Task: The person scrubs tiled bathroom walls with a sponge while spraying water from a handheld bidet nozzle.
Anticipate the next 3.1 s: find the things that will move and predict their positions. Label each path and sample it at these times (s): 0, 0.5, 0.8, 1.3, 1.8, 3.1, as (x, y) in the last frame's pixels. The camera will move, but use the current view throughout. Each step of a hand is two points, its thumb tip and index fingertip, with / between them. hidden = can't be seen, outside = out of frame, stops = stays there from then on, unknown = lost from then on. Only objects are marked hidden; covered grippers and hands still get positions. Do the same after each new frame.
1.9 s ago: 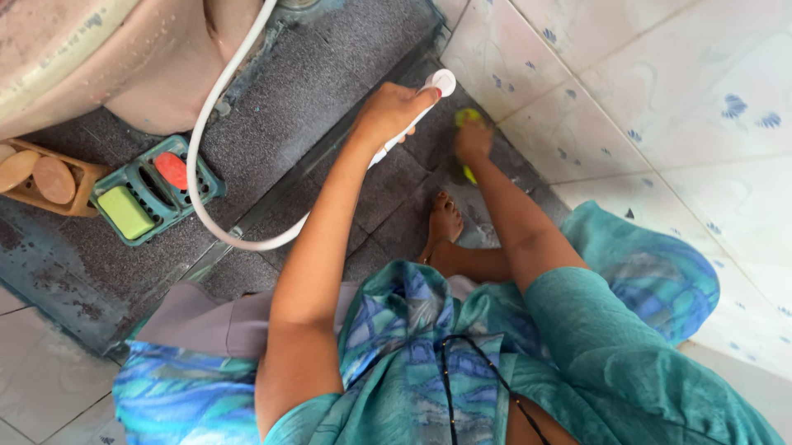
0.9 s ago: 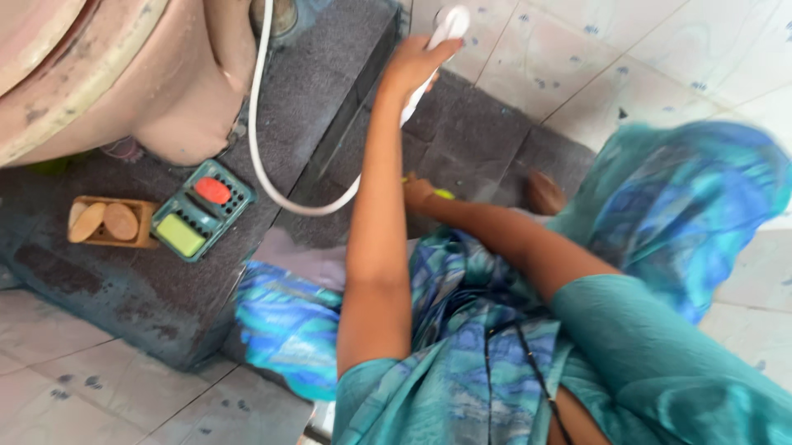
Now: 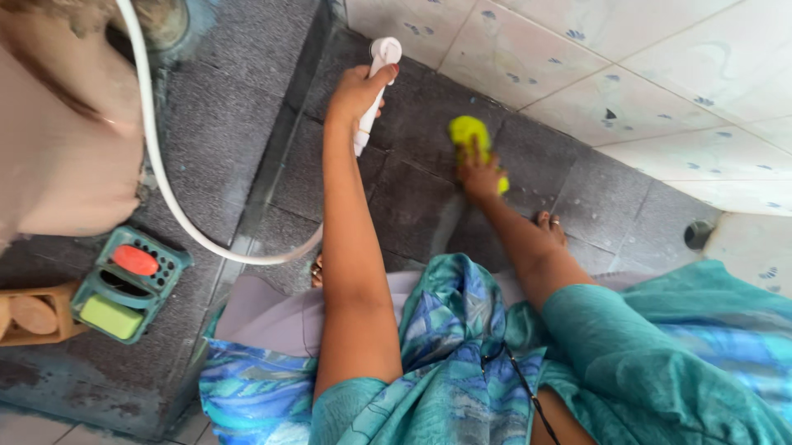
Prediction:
white handheld bidet sprayer: (375, 89) (404, 97) (394, 107) (359, 116) (369, 108) (412, 123)
neon yellow mesh scrubbing sponge: (474, 147) (408, 248) (491, 175) (377, 220) (415, 97) (543, 170)
left hand: (397, 69)/(390, 83) (423, 83)/(412, 93) (417, 93)/(408, 104) (375, 96)/(371, 112) (388, 90)/(384, 103) (434, 114)/(424, 122)
right hand: (461, 167)/(463, 142) (398, 252)/(390, 247) (482, 194)/(483, 176) (356, 241)/(344, 235) (403, 119)/(401, 92) (525, 171)/(523, 155)

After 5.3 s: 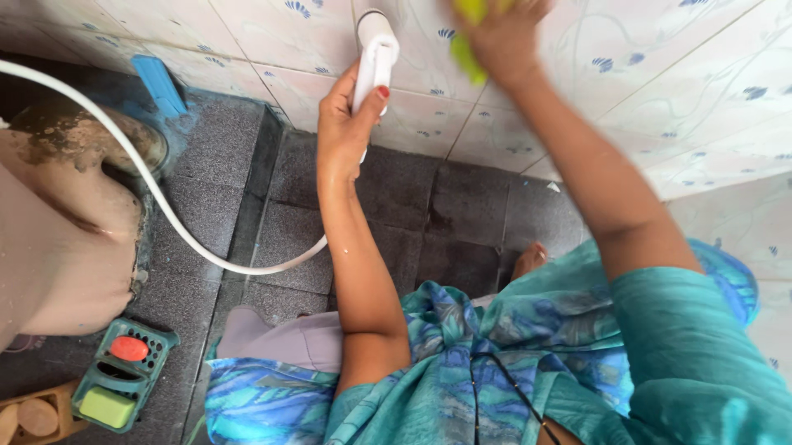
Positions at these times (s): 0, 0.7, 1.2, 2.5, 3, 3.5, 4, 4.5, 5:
white handheld bidet sprayer: (372, 77) (483, 108) (475, 115) (475, 218) (534, 244) stops
neon yellow mesh scrubbing sponge: (473, 27) (626, 22) (530, 13) outside outside outside outside outside outside
left hand: (385, 87)/(373, 54) (455, 119)/(444, 76) (456, 118)/(442, 84) (487, 240)/(472, 207) (482, 274)/(485, 263) (537, 284)/(548, 265) outside outside outside
right hand: (466, 49)/(435, 30) (639, 32)/(622, 13) (533, 26)/(492, 17) (497, 2)/outside outside outside outside outside outside

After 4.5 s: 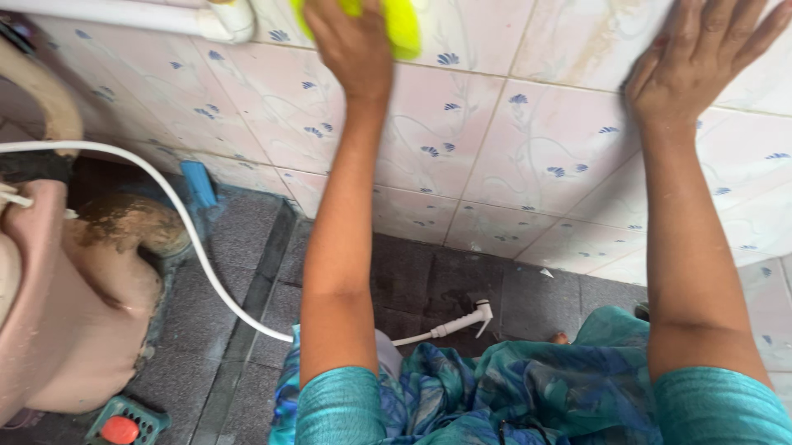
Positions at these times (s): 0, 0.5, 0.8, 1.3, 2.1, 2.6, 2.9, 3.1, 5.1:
neon yellow mesh scrubbing sponge: (365, 17) (329, 6) (426, 29) (569, 48) (615, 73) (556, 68) (566, 64) (551, 65) (306, 67)
left hand: (382, 1)/outside (337, 1)/outside (430, 28)/outside (565, 81)/(590, 22) (549, 214)/(651, 165) (453, 265)/(530, 214) (486, 170)/(547, 61) (537, 141)/(605, 73) (328, 69)/(305, 48)
right hand: (666, 37)/outside (674, 39)/outside (659, 35)/outside (568, 108)/(605, 36) (732, 56)/(724, 35) (587, 59)/(628, 31) (592, 50)/(634, 19) (572, 69)/(605, 37) unknown

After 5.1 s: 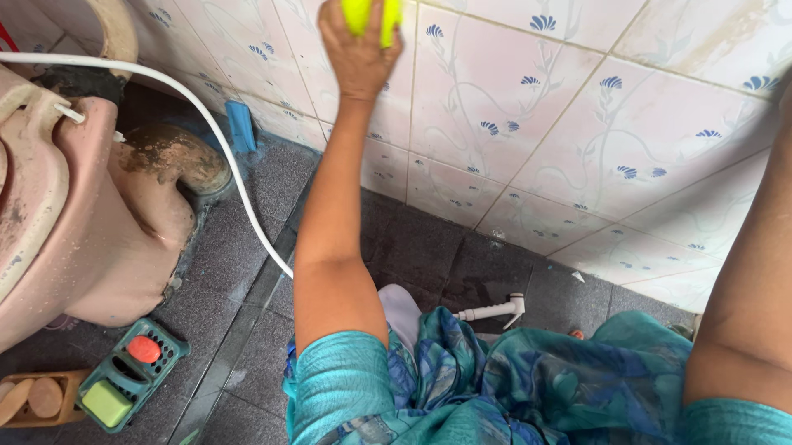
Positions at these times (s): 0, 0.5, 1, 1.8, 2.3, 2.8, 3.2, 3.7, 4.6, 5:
neon yellow mesh scrubbing sponge: (370, 15) (537, 40) hidden hidden hidden outside (549, 54) outside (349, 13) (497, 87)
left hand: (393, 21)/outside (519, 71)/(555, 62) outside unknown

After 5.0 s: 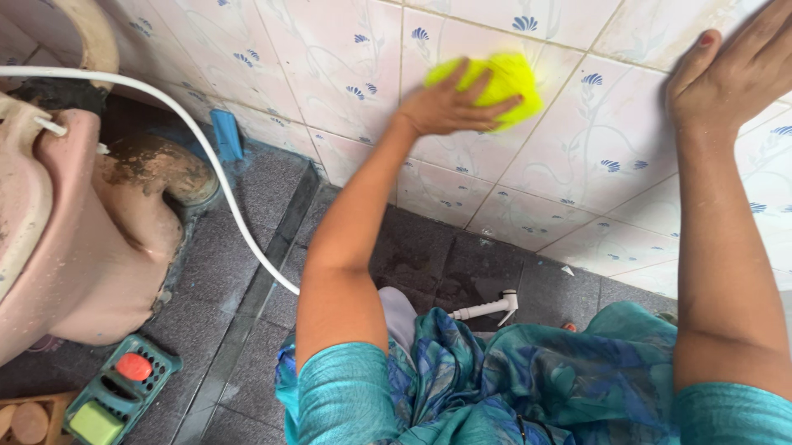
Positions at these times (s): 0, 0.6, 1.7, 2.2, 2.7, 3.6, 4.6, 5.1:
neon yellow mesh scrubbing sponge: (489, 89) (384, 36) (485, 138) hidden hidden (352, 80) (473, 165) (627, 38)
left hand: (486, 118)/(508, 96) (409, 65)/(401, 38) (484, 146)/(516, 147) (556, 28)/(536, 2) (467, 14)/(454, 7) (391, 87)/(358, 73) (506, 175)/(480, 156) (648, 58)/(677, 14)
right hand: (720, 48)/(785, 1) (717, 45)/(778, 4) (726, 38)/outside (733, 46)/outside (717, 57)/(767, 6) (729, 38)/outside (750, 52)/outside (726, 46)/(767, 4)

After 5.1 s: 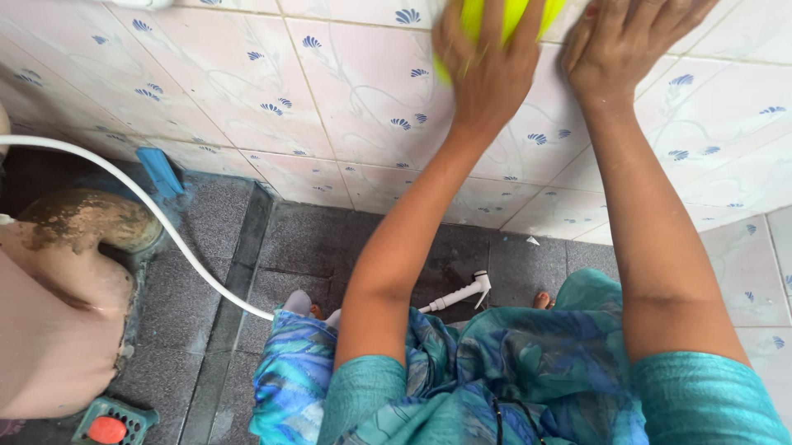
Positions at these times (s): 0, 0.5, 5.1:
neon yellow mesh scrubbing sponge: (499, 20) outside (752, 105)
left hand: (524, 35)/outside (570, 13)/outside (447, 44)/outside
right hand: (597, 13)/outside (576, 10)/outside outside

